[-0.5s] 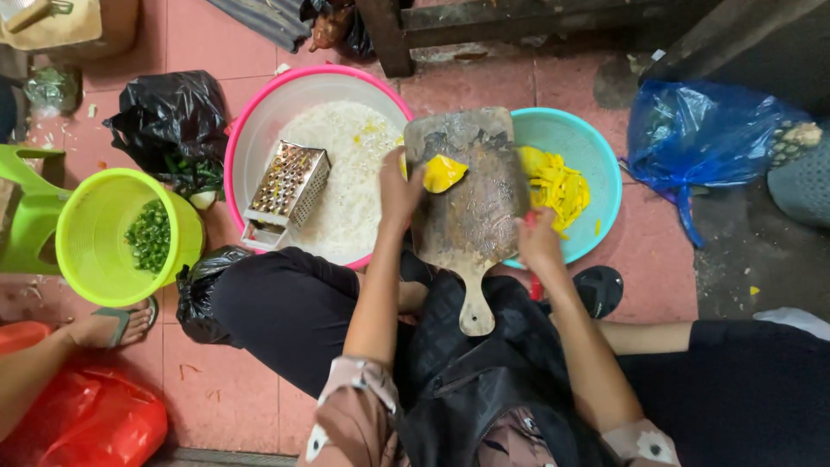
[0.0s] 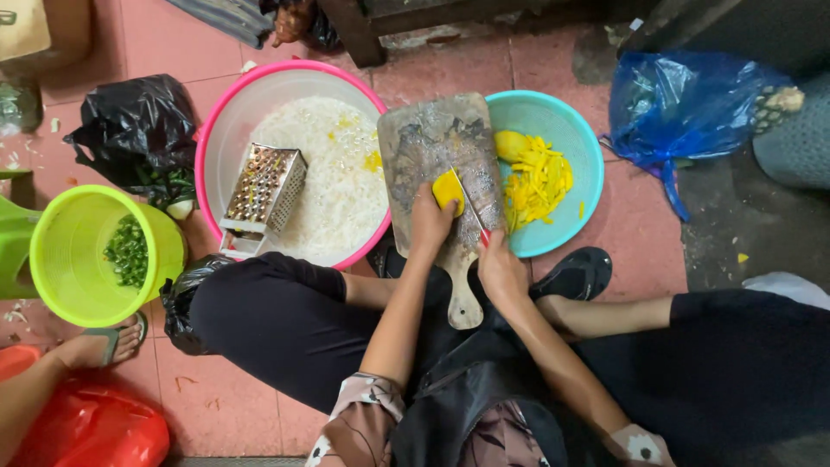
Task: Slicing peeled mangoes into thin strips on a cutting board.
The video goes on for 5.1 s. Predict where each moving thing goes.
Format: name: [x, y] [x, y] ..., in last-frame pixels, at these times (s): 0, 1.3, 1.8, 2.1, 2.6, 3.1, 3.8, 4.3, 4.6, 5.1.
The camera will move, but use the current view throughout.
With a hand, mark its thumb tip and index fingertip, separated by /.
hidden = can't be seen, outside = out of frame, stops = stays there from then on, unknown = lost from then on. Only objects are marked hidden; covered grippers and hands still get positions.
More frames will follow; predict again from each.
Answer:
red-handled knife: [476, 218] [493, 226] [490, 242] [480, 228] [469, 211] [471, 208] [481, 228] [491, 234] [512, 230] [486, 231]
peeled mango piece: [447, 191] [458, 196] [456, 198] [458, 197] [459, 199] [456, 196] [455, 202] stops
small bunch of mango strips: hidden hidden hidden hidden hidden hidden [466, 186] [466, 186] [497, 173] [494, 177]
left hand: [454, 201]/[435, 188] [461, 206]/[450, 182] [460, 207]/[446, 182] [453, 196]/[443, 185] [453, 200]/[442, 188] [465, 222]/[438, 186] stops
right hand: [483, 247]/[498, 237] [499, 252]/[512, 254] [501, 272]/[514, 270] [486, 247]/[497, 241] [489, 233]/[492, 230] [483, 232]/[492, 230] [493, 251]/[506, 244] [499, 264]/[513, 262] [513, 255]/[526, 255] [489, 261]/[507, 254]

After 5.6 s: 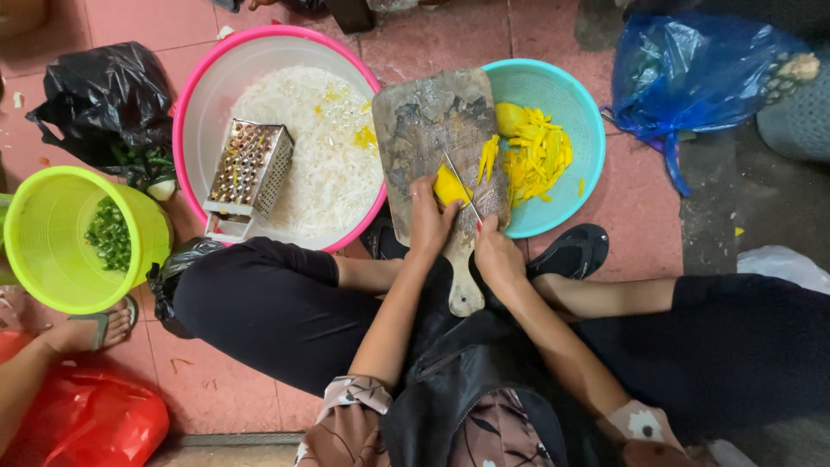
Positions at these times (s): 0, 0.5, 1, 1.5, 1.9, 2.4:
red-handled knife: [471, 204] [482, 221] [493, 227] [472, 203] [492, 226] [472, 207]
right hand: [478, 233]/[493, 225] [487, 251]/[500, 250] [501, 262]/[513, 263] [480, 234]/[490, 232] [496, 255]/[510, 256] [481, 236]/[491, 237]

